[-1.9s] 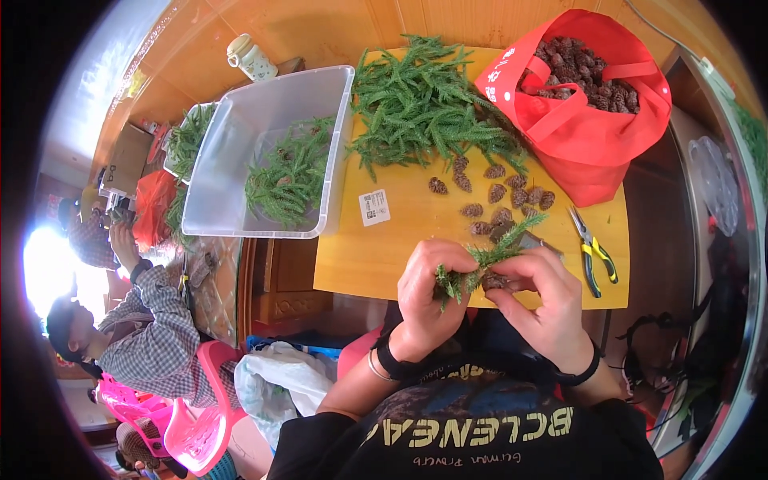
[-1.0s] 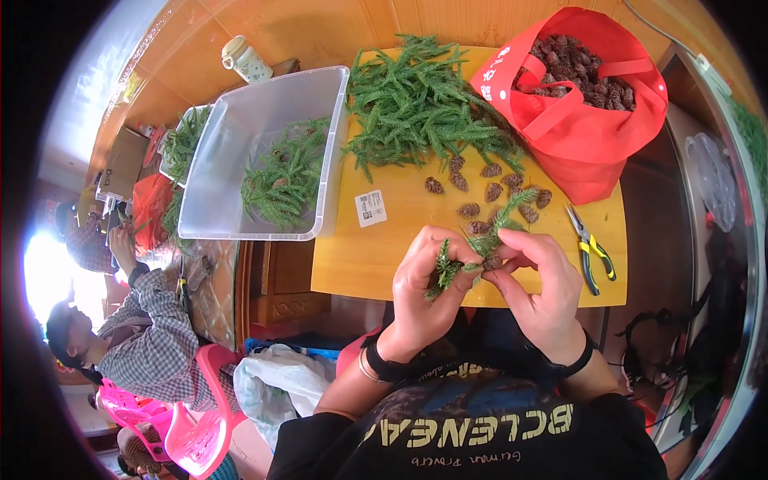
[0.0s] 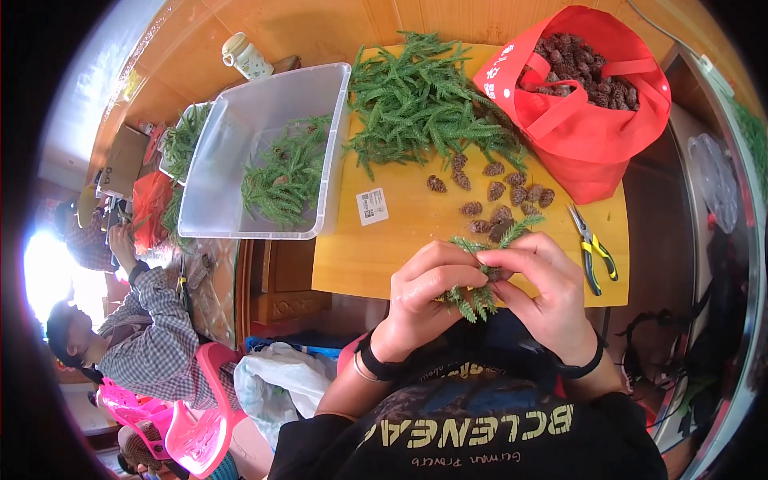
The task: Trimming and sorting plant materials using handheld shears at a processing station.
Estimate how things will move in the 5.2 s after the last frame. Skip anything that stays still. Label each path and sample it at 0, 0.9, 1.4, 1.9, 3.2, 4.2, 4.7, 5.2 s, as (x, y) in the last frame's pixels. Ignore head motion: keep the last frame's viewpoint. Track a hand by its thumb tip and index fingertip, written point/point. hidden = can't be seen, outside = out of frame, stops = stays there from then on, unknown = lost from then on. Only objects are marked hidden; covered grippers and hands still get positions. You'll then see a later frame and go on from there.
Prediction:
green fir sprig with pine cone: (484, 275) (496, 304) (502, 311) (499, 315) (501, 301) (470, 339) (466, 339) (471, 325)
yellow and black pliers: (590, 245) (590, 245) (590, 245) (590, 245) (589, 242) (545, 296) stops
left hand: (484, 292)/(481, 273) (485, 321)/(490, 307) (494, 331)/(496, 315) (490, 325)/(504, 312) (488, 310)/(487, 290) (439, 349)/(455, 307) (437, 346)/(455, 307) (457, 342)/(461, 299)
right hand: (494, 285)/(488, 258) (511, 315)/(495, 263) (509, 323)/(504, 270) (508, 309)/(519, 285) (585, 266)/(598, 233) (558, 323)/(563, 309) stops

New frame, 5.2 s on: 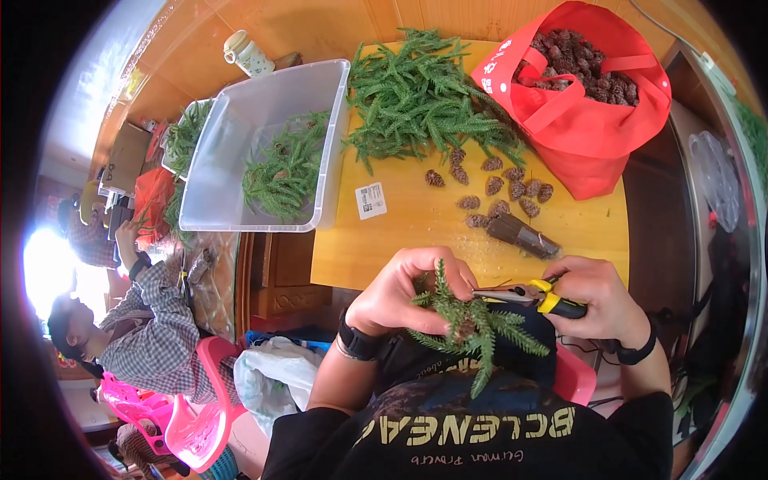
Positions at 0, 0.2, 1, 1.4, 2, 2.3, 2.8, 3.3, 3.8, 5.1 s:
green fir sprig with pine cone: (466, 322) (467, 310) (472, 299) (475, 296) (472, 295) (487, 283) (468, 300) (465, 315) (463, 302) (473, 281)
yellow and black pliers: (536, 294) (539, 298) (548, 291) (549, 289) (548, 288) (543, 295) (562, 293) (540, 288) stops
left hand: (451, 339)/(456, 296) (466, 333)/(465, 299) (480, 301)/(478, 280) (472, 294)/(470, 279) (467, 300)/(466, 284) (472, 285)/(478, 268) (465, 306)/(468, 280) (463, 321)/(471, 294) (457, 301)/(463, 272) (458, 276)/(468, 256)
right hand: (549, 320)/(558, 305) (551, 321)/(559, 308) (558, 311)/(570, 302) (555, 315)/(569, 305) (559, 308)/(569, 301) (544, 320)/(556, 314) (567, 326)/(578, 308) (547, 317)/(555, 303) (552, 299)/(566, 289) (554, 314)/(566, 304)

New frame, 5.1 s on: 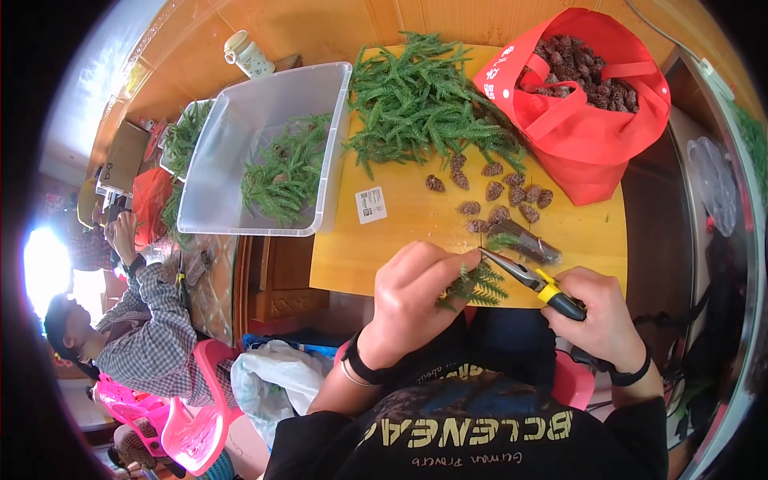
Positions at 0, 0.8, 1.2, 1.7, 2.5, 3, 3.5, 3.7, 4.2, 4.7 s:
green fir sprig with pine cone: (474, 283) (462, 262) (452, 250) (450, 305) (451, 283) (454, 320) (450, 273) (453, 299) (449, 313) (453, 281)
yellow and black pliers: (540, 284) (528, 240) (526, 250) (525, 272) (531, 274) (525, 281) (526, 266) (525, 271) (526, 280) (529, 272)
left hand: (459, 278)/(470, 258) (458, 258)/(461, 242) (449, 248)/(450, 226) (448, 298)/(456, 271) (454, 287)/(463, 256) (448, 313)/(458, 289) (448, 282)/(456, 253) (452, 295)/(460, 268) (441, 306)/(454, 276) (456, 286)/(463, 260)
right hand: (554, 316)/(565, 306) (539, 260)/(546, 245) (540, 279)/(550, 266) (536, 302)/(540, 286) (541, 302)/(552, 293) (530, 307)/(539, 294) (532, 294)/(542, 284) (531, 299)/(539, 285) (530, 303)/(539, 292) (534, 300)/(548, 292)

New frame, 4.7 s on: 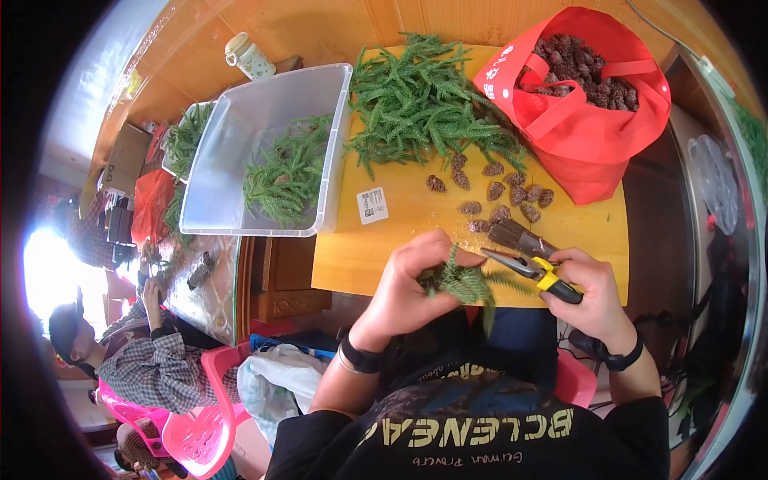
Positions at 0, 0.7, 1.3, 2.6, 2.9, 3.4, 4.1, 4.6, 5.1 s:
green fir sprig with pine cone: (463, 283) (468, 315) (469, 290) (482, 289) (485, 290) (492, 290) (482, 289) (473, 291) (469, 293)
yellow and black pliers: (540, 272) (544, 282) (544, 279) (533, 271) (534, 271) (532, 272) (538, 263) (556, 277) (549, 285)
left hand: (466, 287)/(473, 262) (467, 311)/(477, 287) (468, 296)/(478, 269) (478, 294)/(489, 264) (483, 297)/(492, 268) (486, 297)/(499, 269) (475, 297)/(485, 270) (470, 300)/(477, 269) (468, 306)/(477, 275)
right hand: (544, 301)/(558, 293) (550, 297)/(560, 290) (548, 299)/(559, 294) (539, 306)/(533, 304) (538, 303)/(534, 303) (534, 305)/(536, 304) (537, 295)/(542, 296) (562, 307)/(562, 294) (552, 312)/(568, 300)

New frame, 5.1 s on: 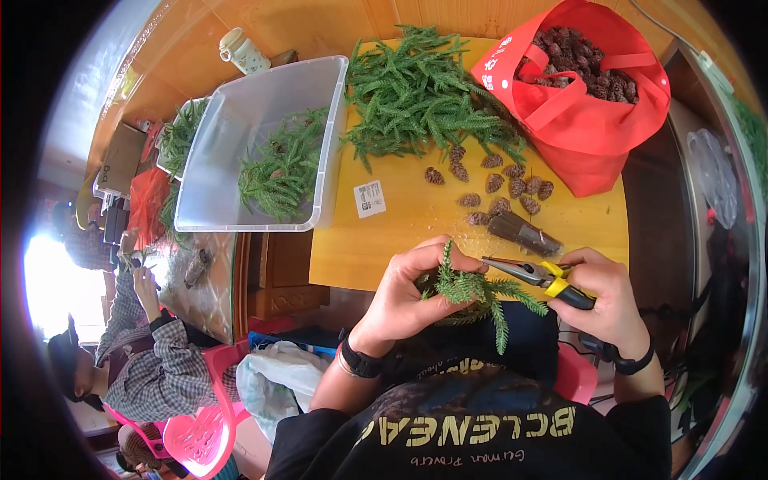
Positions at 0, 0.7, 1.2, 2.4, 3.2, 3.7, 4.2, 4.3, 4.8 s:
green fir sprig with pine cone: (468, 288) (472, 286) (469, 308) (467, 313) (470, 295) stops
left hand: (468, 301)/(476, 270) (473, 297)/(479, 265) (458, 294)/(475, 275) (455, 299)/(478, 293) (478, 312)/(475, 281) (480, 308)/(475, 275) stops

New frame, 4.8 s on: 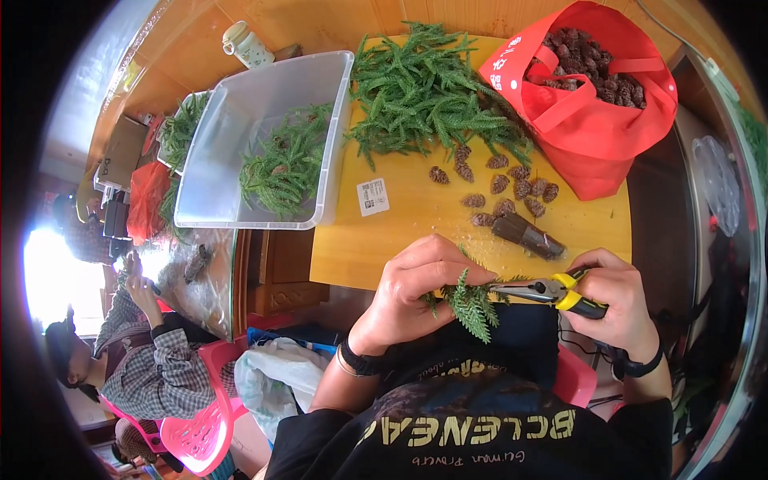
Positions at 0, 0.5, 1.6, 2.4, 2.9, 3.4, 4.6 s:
green fir sprig with pine cone: (469, 299) (479, 309) (491, 310) (457, 293) (454, 293) (451, 289) (464, 289)
yellow and black pliers: (560, 292) (564, 315) (569, 323) (567, 309) (552, 283) (553, 288) (560, 271)
left hand: (472, 292)/(484, 277) (478, 297)/(490, 289) (489, 333)/(491, 313) (468, 314)/(460, 286) (476, 305)/(461, 282) (473, 300)/(457, 285) (476, 296)/(451, 274)
right hand: (567, 308)/(579, 298) (581, 330)/(594, 313) (587, 345)/(592, 331) (588, 361)/(591, 338) (568, 313)/(586, 292) (567, 314)/(589, 300) (570, 315)/(590, 293)

